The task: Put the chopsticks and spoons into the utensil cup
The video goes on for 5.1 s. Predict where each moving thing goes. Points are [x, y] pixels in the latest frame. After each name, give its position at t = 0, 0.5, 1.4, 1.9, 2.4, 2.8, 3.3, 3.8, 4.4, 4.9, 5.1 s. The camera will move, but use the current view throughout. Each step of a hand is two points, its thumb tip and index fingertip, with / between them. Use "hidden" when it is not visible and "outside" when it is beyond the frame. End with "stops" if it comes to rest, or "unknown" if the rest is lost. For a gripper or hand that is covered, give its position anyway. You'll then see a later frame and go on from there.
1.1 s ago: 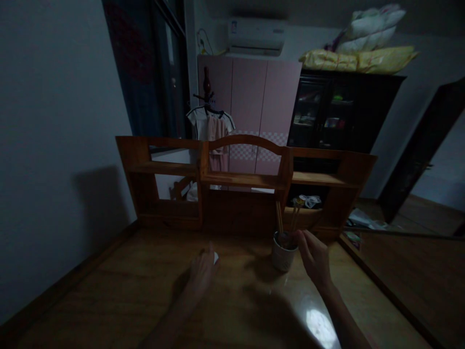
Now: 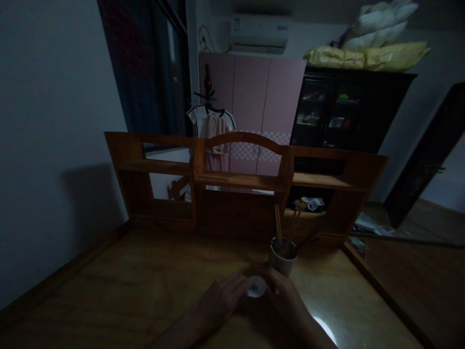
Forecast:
left hand: [246, 294]/[253, 289] [243, 290]/[250, 287] [242, 291]/[252, 281] [245, 294]/[244, 283] stops
right hand: [266, 284]/[257, 272] [266, 292]/[255, 277] [262, 281]/[258, 282] [260, 284]/[257, 288] [261, 282]/[258, 291] [261, 282]/[258, 291] [261, 283]/[258, 290] [260, 283]/[259, 290] [261, 284]/[258, 290] [262, 285]/[259, 290] [266, 280]/[260, 283]

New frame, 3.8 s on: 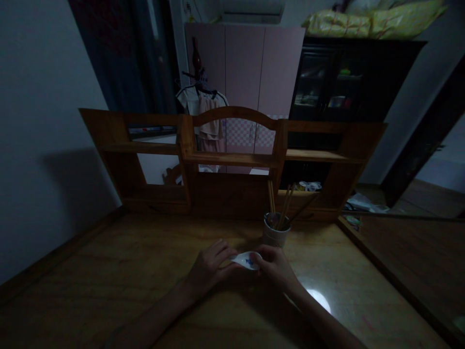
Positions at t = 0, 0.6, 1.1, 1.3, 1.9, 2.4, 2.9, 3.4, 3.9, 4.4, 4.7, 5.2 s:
white ceramic spoon: [245, 260] [245, 260] [244, 259] [245, 260] [248, 282] [248, 282] [248, 281] [247, 282] [242, 262] [241, 256] [313, 229] [287, 217]
left hand: [238, 264]/[238, 256] [238, 265]/[238, 256] [238, 264]/[238, 257] [239, 265]/[238, 256] [246, 290]/[239, 277] [246, 288]/[239, 276] [246, 288]/[238, 276] [246, 288]/[239, 276] [237, 259]/[230, 260] [229, 244]/[232, 252] [230, 248]/[234, 251] [230, 250]/[235, 251]
right hand: [252, 254]/[251, 260] [253, 254]/[250, 260] [254, 255]/[251, 260] [258, 250]/[252, 254] [254, 259]/[255, 256] [249, 263]/[252, 259] [252, 258]/[254, 257] [251, 264]/[248, 247] [254, 250]/[244, 258] [253, 264]/[249, 262] [333, 241]/[328, 228] [296, 212]/[291, 210]

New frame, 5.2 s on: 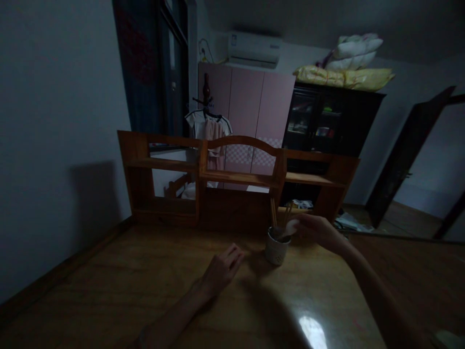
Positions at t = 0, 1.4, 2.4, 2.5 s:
white ceramic spoon: [290, 229] [280, 237] stops
left hand: [242, 258]/[246, 260] [243, 259]/[247, 261] [248, 265]/[252, 270] [248, 265]/[252, 270]
right hand: [297, 225]/[292, 223] [329, 212]/[322, 215] unknown

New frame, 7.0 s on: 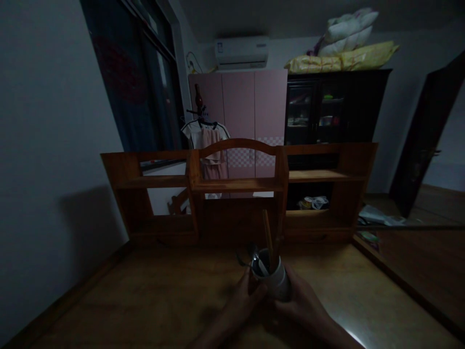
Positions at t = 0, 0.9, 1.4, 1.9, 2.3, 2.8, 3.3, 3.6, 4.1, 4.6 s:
bunch of wooden chopsticks: [270, 242] [258, 243] [253, 245] [243, 247] [236, 253] [233, 256] [231, 261] [233, 259] [231, 259] [228, 262]
metal spoon: [247, 260] [237, 266] [236, 266] [244, 264] [242, 256] [234, 256] [229, 257] [237, 257] [226, 258] [221, 264]
left hand: [264, 285]/[261, 263] [257, 273]/[256, 257] [253, 272]/[255, 258] stops

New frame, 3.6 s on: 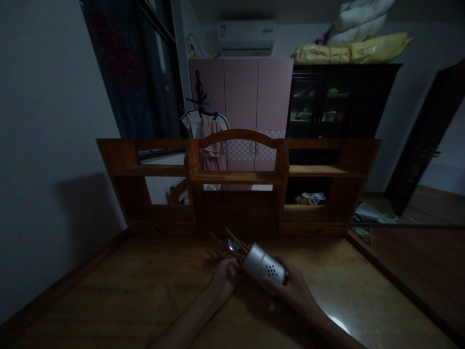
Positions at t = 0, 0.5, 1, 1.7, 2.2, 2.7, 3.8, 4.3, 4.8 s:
bunch of wooden chopsticks: [230, 248] [228, 249] [225, 251] [227, 254] [227, 257] [227, 258] [228, 254] stops
metal spoon: [233, 246] [223, 248] [218, 253] [217, 251] [216, 254] [215, 252] [217, 253] [215, 253] [220, 253]
left hand: [240, 265]/[236, 263] [242, 248]/[247, 250] [242, 252]/[244, 253] [242, 253]/[242, 253] [239, 250]/[239, 252] [234, 249]/[235, 250] [238, 252]/[239, 249] stops
right hand: [267, 278]/[269, 258] [268, 281]/[269, 259] [267, 288]/[265, 255] [271, 283]/[266, 253] [272, 281]/[267, 252] [272, 281]/[268, 252] [273, 280]/[269, 250] stops

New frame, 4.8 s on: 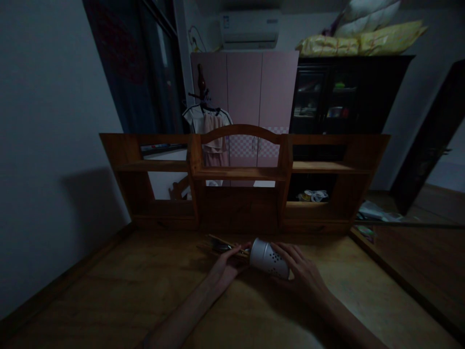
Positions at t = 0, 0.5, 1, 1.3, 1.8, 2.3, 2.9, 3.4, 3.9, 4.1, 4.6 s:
right hand: [277, 273]/[273, 246] [280, 276]/[273, 250] [287, 274]/[268, 264] [285, 272]/[269, 262] [284, 272]/[269, 260] [284, 272]/[270, 258] stops

